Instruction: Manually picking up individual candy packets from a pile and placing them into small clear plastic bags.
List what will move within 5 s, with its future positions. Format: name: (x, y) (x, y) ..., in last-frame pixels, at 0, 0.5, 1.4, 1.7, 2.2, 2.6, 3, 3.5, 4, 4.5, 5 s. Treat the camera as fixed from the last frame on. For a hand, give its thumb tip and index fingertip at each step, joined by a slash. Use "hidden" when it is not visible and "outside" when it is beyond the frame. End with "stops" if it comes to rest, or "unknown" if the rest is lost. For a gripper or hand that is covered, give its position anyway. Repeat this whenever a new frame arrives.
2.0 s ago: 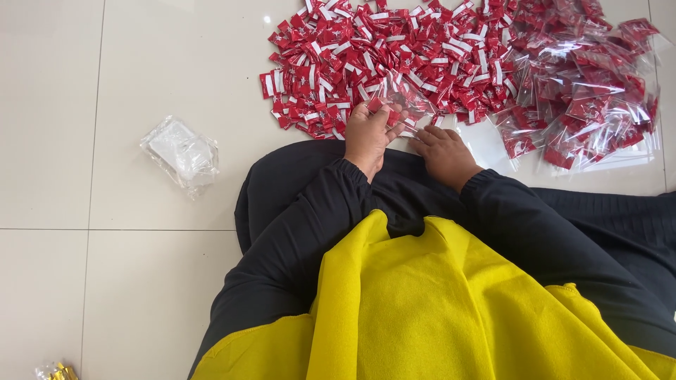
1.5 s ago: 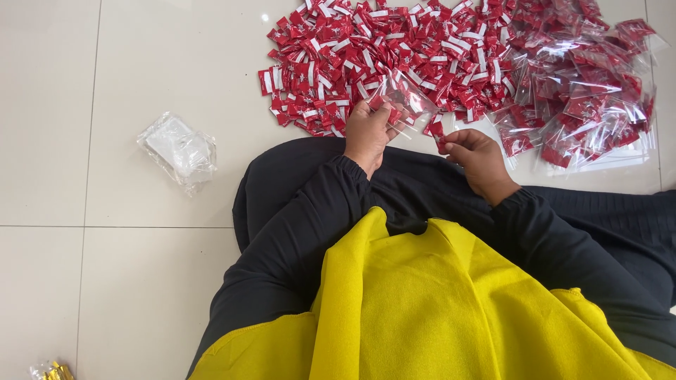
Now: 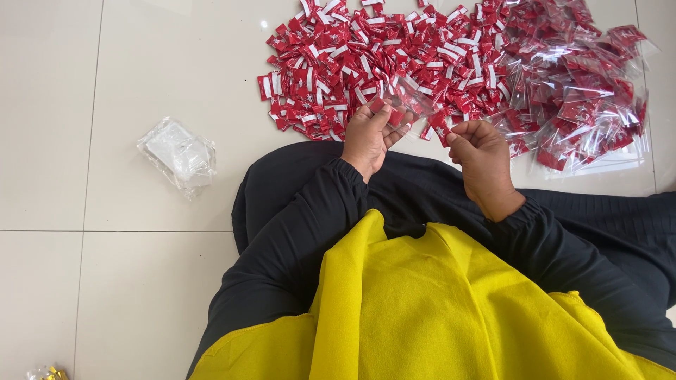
small clear plastic bag with red candy packets: (402, 103) (416, 110) (420, 115) (425, 123) (426, 124) (423, 123) (410, 117) (412, 117) (414, 121) (419, 123) (417, 127)
red and white candy packet: (440, 127) (436, 121) (422, 122) (420, 127) (418, 131) (414, 131) (407, 126) (412, 126) (413, 132) stops
left hand: (385, 106)/(383, 100) (402, 114)/(400, 110) (404, 114)/(402, 112) (410, 122)/(407, 117) (412, 123)/(410, 114) (412, 123)/(410, 114) (400, 112)/(397, 108) (404, 113)/(400, 111) (404, 117)/(401, 114) (404, 119)/(402, 115) (415, 124)/(410, 118)
right hand: (450, 135)/(454, 131) (446, 133)/(453, 135) (445, 153)/(434, 126) (446, 150)/(426, 125) (446, 150)/(430, 126) (440, 151)/(425, 128) (450, 159)/(421, 131) (447, 161)/(420, 133) (432, 166)/(414, 139) (439, 164)/(420, 132) (449, 156)/(427, 124)

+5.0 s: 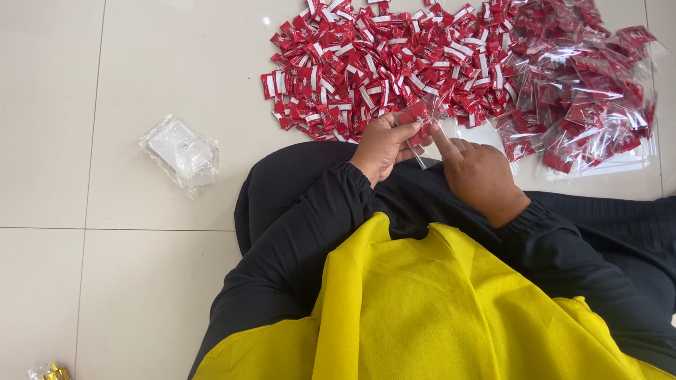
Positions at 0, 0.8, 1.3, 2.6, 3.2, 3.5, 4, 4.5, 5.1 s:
small clear plastic bag with red candy packets: (420, 126) (398, 98) (406, 103) (419, 111) (420, 113) (421, 111) (421, 113) (421, 115) (421, 120)
red and white candy packet: hidden hidden (467, 127) (447, 129) (446, 130) (439, 127) (440, 127) (438, 129) (434, 129)
left hand: (418, 123)/(413, 117) (383, 98)/(376, 93) (395, 104)/(388, 97) (407, 111)/(401, 107) (406, 115)/(401, 111) (403, 109)/(397, 106) (404, 113)/(399, 109) stops
right hand: (452, 156)/(431, 123) (424, 140)/(415, 130) (478, 143)/(480, 135) (452, 141)/(458, 133) (454, 137)/(459, 133) (461, 150)/(454, 133) (457, 150)/(442, 131) (456, 159)/(439, 136) (458, 165)/(438, 138)

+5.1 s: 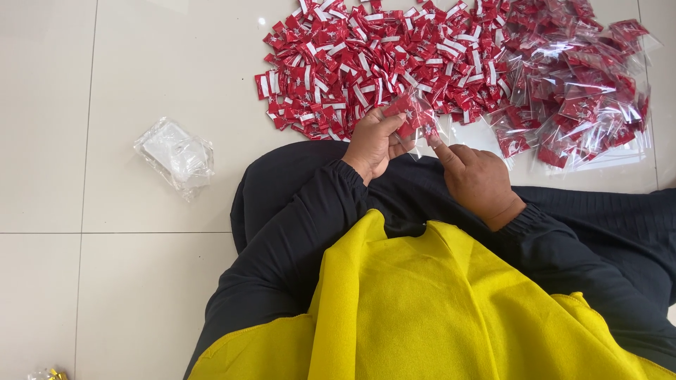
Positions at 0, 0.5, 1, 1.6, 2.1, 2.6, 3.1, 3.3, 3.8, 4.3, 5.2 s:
small clear plastic bag with red candy packets: (415, 120) (409, 126) (407, 126) (407, 129) (406, 126) (408, 126) (416, 130) (422, 136) (418, 133) (425, 138) (445, 155)
red and white candy packet: (428, 129) (419, 138) (416, 140) (416, 141) (421, 137) (421, 136) (428, 131) (429, 127) (428, 129) (429, 131) hidden
left hand: (401, 116)/(397, 111) (409, 120)/(404, 114) (407, 121)/(402, 113) (410, 121)/(405, 114) (410, 119)/(405, 115) (411, 120)/(408, 117) (418, 126)/(412, 120) (420, 132)/(418, 126) (419, 130)/(415, 122) (413, 125)/(411, 122) (445, 144)/(446, 132)
right hand: (452, 164)/(432, 138) (449, 172)/(422, 146) (454, 175)/(426, 149) (454, 175)/(426, 149) (453, 180)/(422, 148) (452, 180)/(425, 146) (441, 175)/(424, 143) (436, 171)/(430, 148) (441, 168)/(435, 146) (454, 168)/(447, 144) (472, 157)/(469, 155)

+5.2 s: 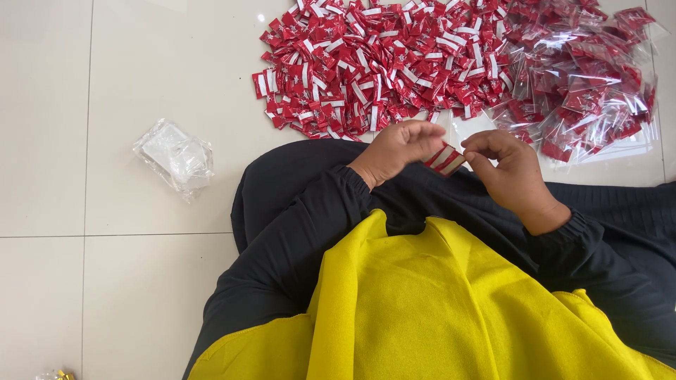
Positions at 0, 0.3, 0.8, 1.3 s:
left hand: (442, 143)/(444, 130) (435, 150)/(438, 144) (435, 156)/(434, 148) (435, 146)/(433, 148)
right hand: (471, 155)/(467, 153) (454, 162)/(456, 155) (448, 167)/(453, 153) (456, 162)/(452, 151)

